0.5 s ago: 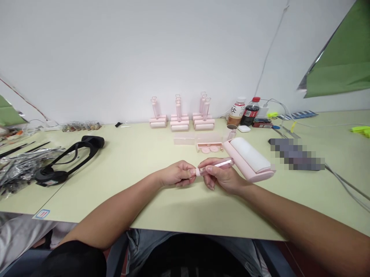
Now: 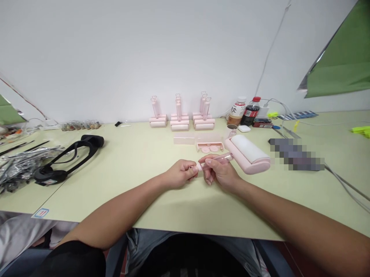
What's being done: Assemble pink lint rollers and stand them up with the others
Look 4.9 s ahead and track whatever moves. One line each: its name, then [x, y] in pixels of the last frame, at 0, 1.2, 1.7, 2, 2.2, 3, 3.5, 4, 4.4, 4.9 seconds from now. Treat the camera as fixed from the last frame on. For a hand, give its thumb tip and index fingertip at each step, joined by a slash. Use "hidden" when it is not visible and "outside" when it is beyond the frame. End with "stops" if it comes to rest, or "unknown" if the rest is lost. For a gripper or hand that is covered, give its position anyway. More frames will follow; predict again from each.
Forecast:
pink lint roller with clear handle: [243, 155] [253, 158] [240, 156] [216, 151] [198, 150] [191, 154] [192, 155] stops
translucent roller cover: [184, 140] [184, 140] [184, 140] [187, 137] [187, 138] [183, 144] [185, 147] [186, 148] [190, 150] [190, 151]
left hand: [202, 168]/[193, 178] [204, 163]/[194, 172] [183, 144]/[181, 136] [182, 143]/[181, 132] unknown
right hand: [205, 159]/[201, 163] [207, 161]/[203, 162] [203, 167]/[206, 173] [201, 169]/[208, 172] [201, 166]/[203, 167] [198, 170]/[194, 164] [198, 170]/[193, 164] [198, 170]/[194, 165] [198, 170]/[194, 162] [196, 169]/[193, 166]

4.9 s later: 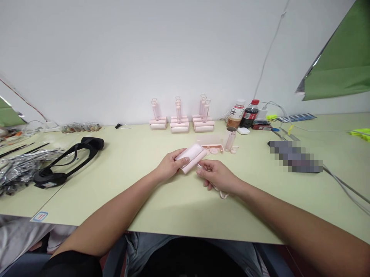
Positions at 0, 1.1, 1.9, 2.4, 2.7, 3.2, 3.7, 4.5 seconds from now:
pink lint roller with clear handle: [193, 158] [180, 145] [183, 152] [156, 136] [155, 130] [159, 131] [159, 129] [160, 126]
translucent roller cover: [190, 154] [176, 139] [180, 148] hidden hidden hidden hidden hidden
left hand: [190, 158]/[191, 151] [175, 143]/[173, 143] [174, 157]/[174, 145] [151, 141]/[151, 136] [153, 131]/[148, 130] [153, 128]/[153, 126] unknown
right hand: [196, 171]/[193, 168] [194, 174]/[201, 185] [203, 161]/[196, 177] [201, 165]/[194, 176] [200, 166]/[194, 176] [195, 174]/[194, 179] stops

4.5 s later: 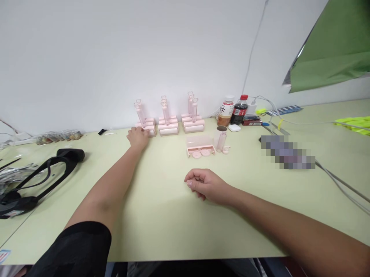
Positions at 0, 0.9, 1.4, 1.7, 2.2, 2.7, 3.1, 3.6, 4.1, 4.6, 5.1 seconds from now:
white adhesive paper roll: [220, 137] [221, 137] [174, 166] [172, 162] [176, 164] [177, 164] [178, 164] [178, 165] [175, 162] [178, 164] [179, 165]
round pink end cap: [196, 155] [196, 155] [196, 155] [196, 155] [197, 161] [197, 166] [196, 161] [190, 176] stops
left hand: [148, 130]/[144, 132] [176, 168]/[177, 165] [176, 157]/[183, 163] [180, 163]/[174, 157] [184, 170]/[179, 162] [184, 170]/[180, 161] [185, 173]/[181, 162] [185, 172]/[181, 163] [183, 169]/[179, 161] [185, 172]/[181, 165] [186, 174]/[182, 165]
right hand: [186, 183]/[188, 186] [217, 131]/[223, 119] [186, 182]/[177, 174] [197, 163]/[197, 154] [197, 169]/[200, 166] [196, 168]/[192, 162] [196, 163]/[193, 158] [193, 172]/[191, 166] [186, 181]/[184, 173] [229, 133]/[234, 138] [247, 129]/[257, 124]

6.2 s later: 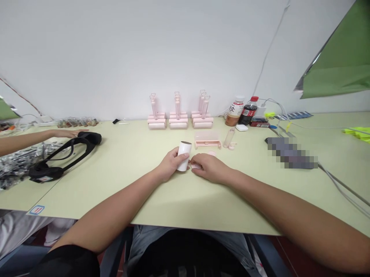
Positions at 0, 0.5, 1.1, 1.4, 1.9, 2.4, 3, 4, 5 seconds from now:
round pink end cap: [193, 165] [200, 149] [195, 154] [195, 152] [194, 151] [182, 143] hidden hidden hidden
round pink end cap: [212, 154] [212, 154] [212, 154] [212, 154] [212, 154] [212, 154] [209, 155] [200, 152] [189, 142]
left hand: [190, 153]/[187, 154] [190, 162]/[187, 154] [194, 166]/[193, 156] [194, 164]/[192, 154] [192, 163]/[190, 152] [189, 155]/[182, 152] [182, 158]/[174, 149] [182, 160]/[179, 152] [191, 161]/[185, 139]
right hand: [194, 168]/[195, 168] [199, 152]/[200, 149] [197, 158]/[195, 151] [197, 160]/[196, 148] [206, 154]/[202, 143] [212, 149]/[210, 147] [210, 156]/[211, 157] [199, 155]/[202, 153] [211, 147]/[210, 138]

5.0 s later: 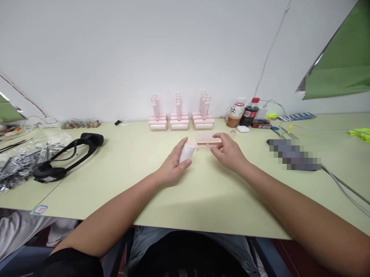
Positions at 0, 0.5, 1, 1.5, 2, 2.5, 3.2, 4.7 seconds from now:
white adhesive paper roll: [186, 153] [181, 153] [172, 148] [174, 151] [176, 153] [180, 157] [186, 166] [196, 162]
pink roller holder frame: [209, 144] [206, 147] [198, 157] [194, 168] [198, 174] [197, 175] [194, 178] [203, 162]
left hand: [192, 163]/[186, 141] [187, 156]/[178, 138] [176, 144]/[167, 136] [178, 146]/[175, 141] [181, 148]/[177, 143] [185, 152]/[181, 145] [196, 163]/[190, 152] [196, 172]/[203, 154]
right hand: [212, 148]/[211, 140] [211, 153]/[209, 144] [211, 163]/[200, 156] [211, 171]/[197, 164] [206, 165]/[203, 163] [202, 164]/[200, 161] [203, 164]/[199, 163] [200, 164]/[208, 164]

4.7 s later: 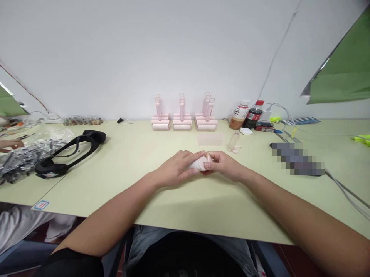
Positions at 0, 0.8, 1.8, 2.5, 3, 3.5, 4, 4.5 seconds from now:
white adhesive paper roll: [198, 163] [192, 166] [191, 162] [191, 161] [189, 157] [179, 151] [180, 154] [181, 154]
pink roller holder frame: [207, 163] [203, 169] [200, 166] [200, 164] [197, 160] [186, 154] stops
clear pink roller handle: [233, 141] [233, 141] [233, 141] [233, 141] [233, 141] [216, 150] [199, 159] [199, 160]
left hand: [199, 173]/[206, 155] [202, 178]/[195, 166] [200, 171]/[194, 159] [200, 169]/[193, 158] [194, 163]/[189, 156] [185, 146]/[182, 151] [185, 147]/[185, 153] [187, 151]/[186, 153]
right hand: [202, 166]/[210, 165] [199, 172]/[204, 167] [199, 166]/[201, 162] [199, 165]/[199, 161] [222, 141]/[225, 137] unknown

